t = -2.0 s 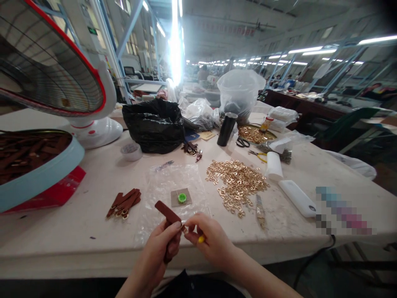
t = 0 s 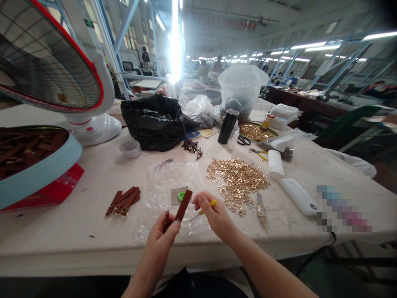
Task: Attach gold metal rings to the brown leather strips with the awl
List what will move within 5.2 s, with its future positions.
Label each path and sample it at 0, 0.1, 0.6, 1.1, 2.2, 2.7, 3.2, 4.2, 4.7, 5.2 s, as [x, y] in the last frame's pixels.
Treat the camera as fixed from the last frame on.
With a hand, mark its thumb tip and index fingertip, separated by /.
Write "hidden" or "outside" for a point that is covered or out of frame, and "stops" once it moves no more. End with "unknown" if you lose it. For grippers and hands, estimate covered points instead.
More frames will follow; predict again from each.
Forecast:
yellow-handled awl: [206, 208] [209, 197] [195, 190] [213, 192] [201, 220] [198, 221] [187, 222] [192, 243] [197, 242] [196, 247]
brown leather strip: [184, 206] [173, 203] [168, 204] [174, 201] [186, 209] [188, 209] [178, 211] hidden hidden hidden
brown leather strip: [166, 222] [157, 217] [151, 219] [159, 218] [165, 224] hidden hidden [163, 227] [161, 227] [158, 226]
left hand: [178, 220]/[175, 225] [172, 216]/[168, 220] [165, 216]/[161, 220] [173, 216]/[170, 220] [182, 226]/[179, 230] unknown
right hand: [199, 197]/[195, 209] [204, 186]/[199, 200] [191, 180]/[189, 191] [211, 179]/[203, 193] [184, 219]/[182, 225] [185, 231]/[184, 230] [175, 228]/[173, 225] [175, 241]/[179, 252] [181, 243]/[185, 251] [181, 249]/[183, 256]

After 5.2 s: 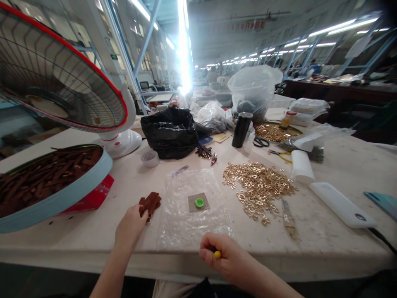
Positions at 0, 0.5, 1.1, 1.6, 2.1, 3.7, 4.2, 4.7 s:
yellow-handled awl: [217, 254] [216, 240] [218, 242] [223, 237] [225, 238] [220, 244] [222, 243] [225, 241]
brown leather strip: hidden [196, 218] [206, 222] [213, 219] [213, 222] [213, 229] [215, 227] [217, 226]
brown leather strip: [179, 230] [176, 229] [188, 239] [192, 242] [192, 244] [191, 246] [194, 246] [197, 246]
left hand: [147, 209]/[147, 210] [192, 232]/[192, 230] [202, 236]/[199, 232] [206, 236]/[202, 241] [206, 238]/[202, 243] [204, 239]/[202, 249] unknown
right hand: [202, 254]/[204, 262] [198, 235]/[195, 235] [204, 241]/[200, 240] [205, 235]/[202, 234] [205, 242]/[199, 235] [204, 248]/[204, 246] unknown

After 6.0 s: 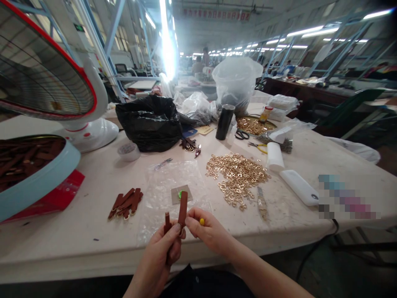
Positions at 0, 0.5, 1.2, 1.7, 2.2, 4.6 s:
yellow-handled awl: [202, 222] [211, 214] [226, 202] [229, 198] [230, 199] [204, 223]
brown leather strip: [183, 209] [136, 195] [137, 201] stops
brown leather strip: [167, 224] [117, 203] [155, 230] [165, 229] [172, 236] [172, 218]
left hand: [180, 223]/[181, 233] [136, 205]/[130, 206] [166, 207]/[168, 204] [178, 219]/[177, 215] [182, 220]/[179, 221] [187, 219]/[186, 225]
right hand: [185, 221]/[188, 228] [196, 209]/[195, 217] [225, 200]/[222, 199] [231, 199]/[227, 197] [232, 200]/[228, 198] [190, 222]/[195, 229]

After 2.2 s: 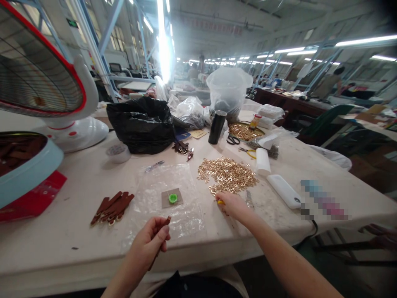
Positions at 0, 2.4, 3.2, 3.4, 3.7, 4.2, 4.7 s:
yellow-handled awl: [221, 203] [194, 227] [196, 233] [195, 233] [195, 242] [197, 235] [196, 233]
brown leather strip: [159, 242] [161, 223] [161, 225] [167, 235] [161, 217] [174, 227] [188, 222]
gold metal ring: hidden [179, 223] [180, 225] [179, 228] [178, 231] hidden hidden
left hand: [171, 225]/[168, 226] [176, 224]/[175, 230] [178, 226]/[178, 231] [179, 230]/[183, 232] [174, 225]/[174, 231] [181, 241]/[188, 239] [182, 239]/[185, 243]
right hand: [222, 204]/[218, 202] [179, 227]/[184, 234] [182, 230]/[184, 239] [182, 227]/[187, 236] [181, 237]/[176, 231] [183, 239]/[183, 232] [181, 235]/[183, 234]

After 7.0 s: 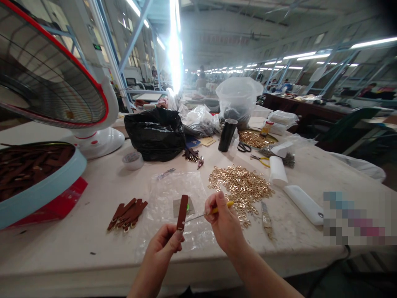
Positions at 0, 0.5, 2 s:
yellow-handled awl: [218, 209] [229, 216] [203, 226]
brown leather strip: [182, 213] [183, 215] [143, 206]
left hand: [183, 230]/[182, 237] [181, 234]/[177, 241] [135, 222]/[136, 225]
right hand: [220, 193]/[212, 209] [224, 201]/[213, 213] [190, 222]/[183, 228]

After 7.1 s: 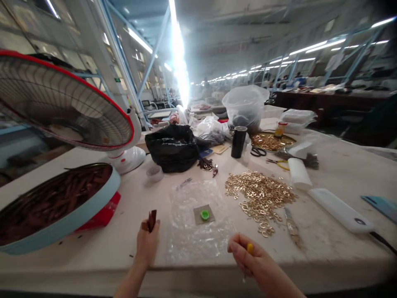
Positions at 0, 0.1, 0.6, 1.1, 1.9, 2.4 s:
yellow-handled awl: [249, 248] [249, 245] [223, 247] [243, 224] [252, 213] [255, 216]
bunch of brown leather strips: [152, 220] [153, 216] [194, 238] [186, 244] [202, 235] [204, 237]
left hand: [159, 217]/[155, 222] [162, 217]/[160, 221] [208, 237]/[207, 242] [206, 239]/[208, 238] [218, 240]/[212, 249] [221, 241]/[215, 242]
right hand: [231, 241]/[231, 254] [231, 239]/[230, 252] [206, 244]/[203, 225] [228, 217]/[229, 225] [256, 215]/[250, 212] [255, 216]/[252, 217]

